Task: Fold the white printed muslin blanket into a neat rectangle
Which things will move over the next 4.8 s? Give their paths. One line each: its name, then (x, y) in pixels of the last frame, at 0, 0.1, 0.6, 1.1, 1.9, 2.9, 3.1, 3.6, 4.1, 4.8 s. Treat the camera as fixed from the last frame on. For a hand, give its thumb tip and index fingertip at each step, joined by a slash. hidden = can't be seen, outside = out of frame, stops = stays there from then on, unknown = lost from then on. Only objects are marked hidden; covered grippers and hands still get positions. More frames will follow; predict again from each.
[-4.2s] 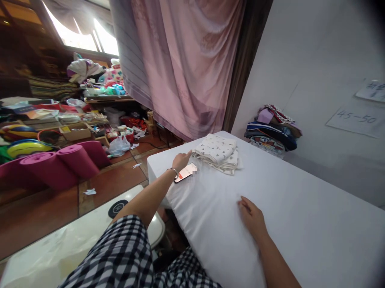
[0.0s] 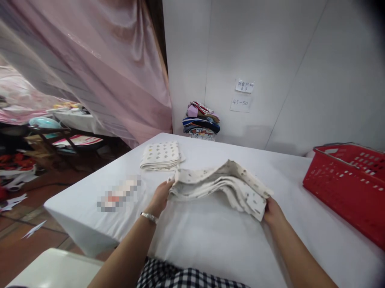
white printed muslin blanket: (220, 184) (221, 197) (219, 215) (219, 212) (217, 203) (211, 193) (212, 194) (211, 199) (202, 198) (202, 197)
left hand: (179, 181)/(180, 181) (177, 187)/(177, 189) (173, 191)/(170, 196) (177, 211)/(170, 209) (204, 160)/(201, 155) (191, 211)/(193, 213) (190, 205)/(190, 209) unknown
right hand: (261, 190)/(253, 190) (262, 197)/(255, 194) (272, 211)/(273, 201) (254, 246)/(249, 227) (255, 176)/(251, 173) (266, 216)/(264, 214) (264, 221)/(261, 209) (275, 211)/(272, 204) (268, 223)/(267, 211) (260, 223)/(253, 209)

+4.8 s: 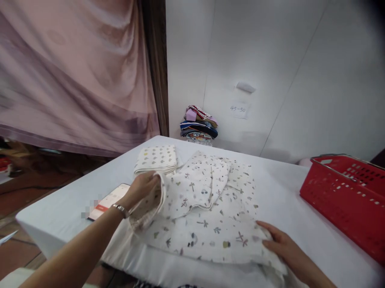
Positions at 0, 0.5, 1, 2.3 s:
white printed muslin blanket: (202, 208) (233, 146) (229, 195) (253, 212)
left hand: (159, 176)/(159, 181) (146, 139)/(149, 140) (157, 186)/(157, 194) (160, 207)/(153, 199)
right hand: (263, 237)/(254, 220) (344, 159)/(339, 155) unknown

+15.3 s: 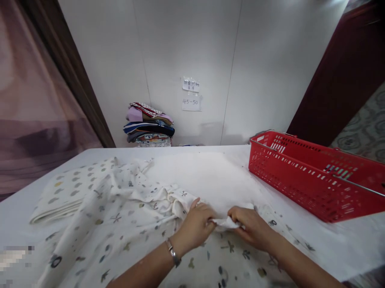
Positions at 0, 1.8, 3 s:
white printed muslin blanket: (174, 220) (172, 200) (158, 243)
left hand: (214, 222)/(216, 221) (194, 206)/(197, 205) (186, 265)/(187, 279)
right hand: (236, 228)/(234, 227) (236, 165)/(236, 165) (187, 224)/(188, 223)

